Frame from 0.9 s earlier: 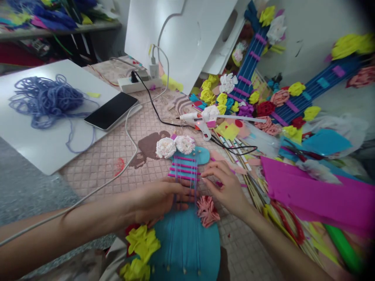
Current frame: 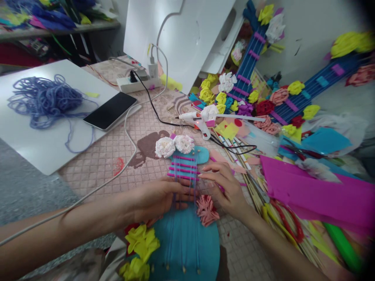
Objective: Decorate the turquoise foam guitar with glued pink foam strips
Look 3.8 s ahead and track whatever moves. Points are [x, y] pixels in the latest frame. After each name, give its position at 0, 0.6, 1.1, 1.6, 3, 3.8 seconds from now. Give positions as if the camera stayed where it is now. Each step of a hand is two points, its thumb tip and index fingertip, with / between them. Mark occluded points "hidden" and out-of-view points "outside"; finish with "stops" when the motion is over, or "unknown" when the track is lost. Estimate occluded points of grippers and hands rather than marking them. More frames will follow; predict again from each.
left hand: [192, 189]/[200, 188] [191, 191]/[200, 186] [190, 191]/[201, 185] [192, 193]/[200, 185] [190, 197]/[192, 188] [192, 197]/[198, 189]
right hand: [210, 182]/[200, 178] [204, 193]/[191, 175] [198, 195]/[185, 169] [203, 194]/[189, 167] [184, 179]/[182, 179] [220, 164]/[219, 170]

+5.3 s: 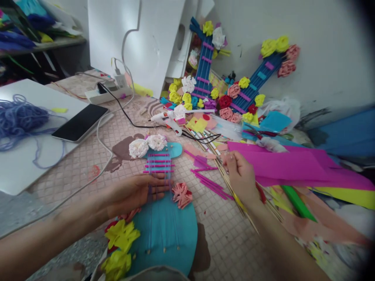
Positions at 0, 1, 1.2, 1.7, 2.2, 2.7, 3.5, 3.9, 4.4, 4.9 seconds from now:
pink foam strip: [210, 182] [210, 182] [210, 182] [210, 182] [210, 182] [210, 182] [210, 182] [208, 182] [188, 174] [157, 187]
right hand: [227, 154]/[224, 165] [231, 174]/[229, 174] [236, 172]/[237, 184] [237, 173]/[234, 176] [233, 179]/[230, 176] [242, 178]/[243, 190] [226, 187]/[225, 191] [221, 193]/[218, 195] [197, 179]/[196, 179] [164, 171]/[165, 171]

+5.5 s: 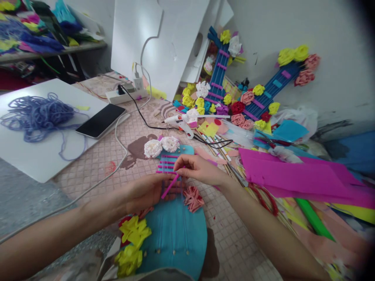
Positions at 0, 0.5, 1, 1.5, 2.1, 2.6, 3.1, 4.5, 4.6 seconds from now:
pink foam strip: [170, 187] [173, 187] [175, 187] [176, 183] stops
white hot glue gun: [179, 123] [179, 123] [179, 123] [179, 123] [179, 122] [192, 147] [218, 196] [210, 191] [211, 190]
left hand: [177, 176]/[184, 178] [178, 181]/[184, 178] [178, 182]/[183, 178] stops
right hand: [176, 173]/[176, 172] [175, 171]/[175, 170] [176, 171]/[177, 171] [189, 150]/[190, 154] [180, 131]/[181, 126] unknown

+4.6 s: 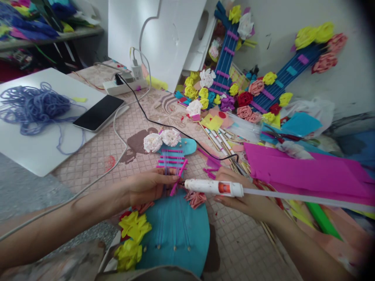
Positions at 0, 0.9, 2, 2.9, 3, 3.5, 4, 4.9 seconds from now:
white hot glue gun: [214, 187] [218, 173] [216, 181] [210, 198] [212, 194] [218, 177] [191, 115] [182, 108]
right hand: [212, 196]/[222, 196] [217, 180]/[226, 181] [215, 189]/[227, 191] [211, 207]/[218, 204] [213, 203]/[221, 201] [217, 184]/[226, 187] [188, 123]/[189, 120] [181, 118]/[187, 111]

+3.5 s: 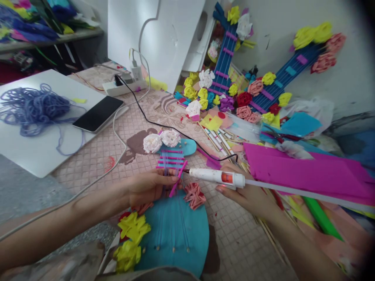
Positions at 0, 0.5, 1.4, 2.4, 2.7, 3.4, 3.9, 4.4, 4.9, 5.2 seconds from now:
pink foam strip: [178, 180] [178, 179] [177, 179] [178, 183] [192, 173] [198, 173] [190, 173] [177, 171] [174, 173] [172, 174]
white hot glue gun: [217, 177] [191, 115] [182, 108] stops
right hand: [216, 184]/[225, 187] [188, 123]/[188, 120] [180, 118]/[186, 111] [183, 166]/[187, 169] [202, 160]/[205, 164] [213, 171]/[212, 173] [205, 170]/[204, 172] [194, 169]/[192, 172] [192, 169]/[191, 172] [186, 170]/[185, 173]

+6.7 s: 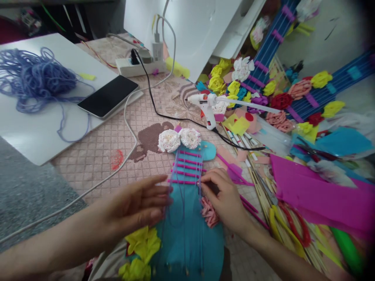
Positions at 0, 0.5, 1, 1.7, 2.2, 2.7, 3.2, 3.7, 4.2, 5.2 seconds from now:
pink foam strip: [184, 183] [185, 182] [186, 182] [186, 183] [188, 183] [192, 184] [194, 185] [194, 187] [187, 186] [187, 186]
left hand: [162, 210]/[169, 182] [170, 179]/[172, 183] [169, 177]/[170, 182] [167, 177]/[169, 180] [182, 178]/[183, 182] [191, 180]/[188, 184] [190, 180]/[189, 183] [191, 181]/[191, 183] [176, 213]/[175, 215] outside/[186, 268]
right hand: [202, 183]/[201, 187] [203, 184]/[202, 188] [207, 182]/[204, 184] [205, 184]/[205, 187] [206, 184]/[206, 185] [214, 181]/[208, 180] [212, 192]/[205, 193] [246, 195]/[231, 192] [237, 206]/[224, 204] [243, 257]/[232, 259]

